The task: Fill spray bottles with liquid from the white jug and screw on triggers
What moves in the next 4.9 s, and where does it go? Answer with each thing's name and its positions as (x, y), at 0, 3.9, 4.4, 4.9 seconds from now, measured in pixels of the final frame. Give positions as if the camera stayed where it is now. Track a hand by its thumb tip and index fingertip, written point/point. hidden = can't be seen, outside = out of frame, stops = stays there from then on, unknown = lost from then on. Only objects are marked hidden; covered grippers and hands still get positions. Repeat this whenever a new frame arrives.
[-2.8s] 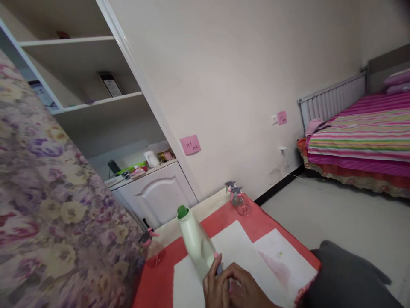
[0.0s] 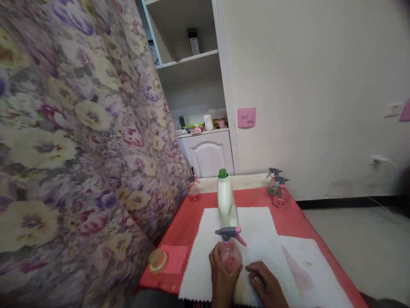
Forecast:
pink spray bottle with trigger: (229, 256) (189, 200) stops
left hand: (234, 264)/(219, 245) (213, 234)/(212, 226) unknown
right hand: (251, 276)/(247, 272) (287, 217)/(289, 210) (277, 198)/(285, 188) (280, 198)/(287, 188)

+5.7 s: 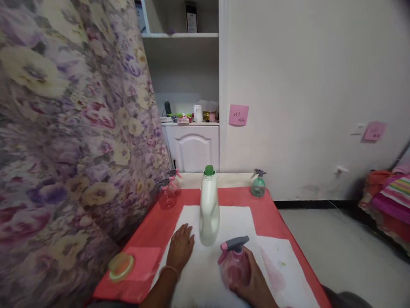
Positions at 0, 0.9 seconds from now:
left hand: (191, 236)/(191, 228) (225, 259)/(223, 240)
right hand: (236, 284)/(238, 248) (227, 286)/(234, 245)

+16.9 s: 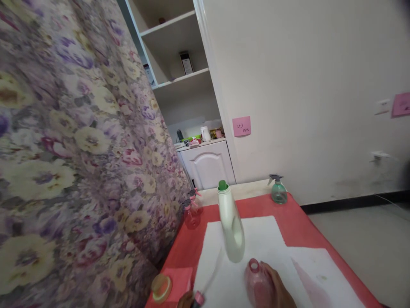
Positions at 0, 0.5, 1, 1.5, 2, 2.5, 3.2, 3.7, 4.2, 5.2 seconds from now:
gray and pink spray trigger: hidden hidden hidden (196, 292) (195, 293) (193, 287) (196, 267) (198, 247) (217, 242) (248, 249)

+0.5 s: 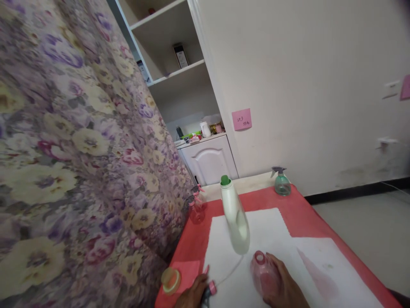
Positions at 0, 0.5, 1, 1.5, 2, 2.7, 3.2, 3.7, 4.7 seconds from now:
gray and pink spray trigger: hidden hidden (204, 282) (203, 284) (200, 278) (201, 260) (202, 242) (220, 236) (252, 241)
right hand: (267, 272)/(267, 256) (267, 278)/(268, 256) (268, 277)/(268, 255) (268, 280)/(268, 255) (266, 287)/(267, 255) (267, 283)/(267, 253) (264, 281)/(266, 252) unknown

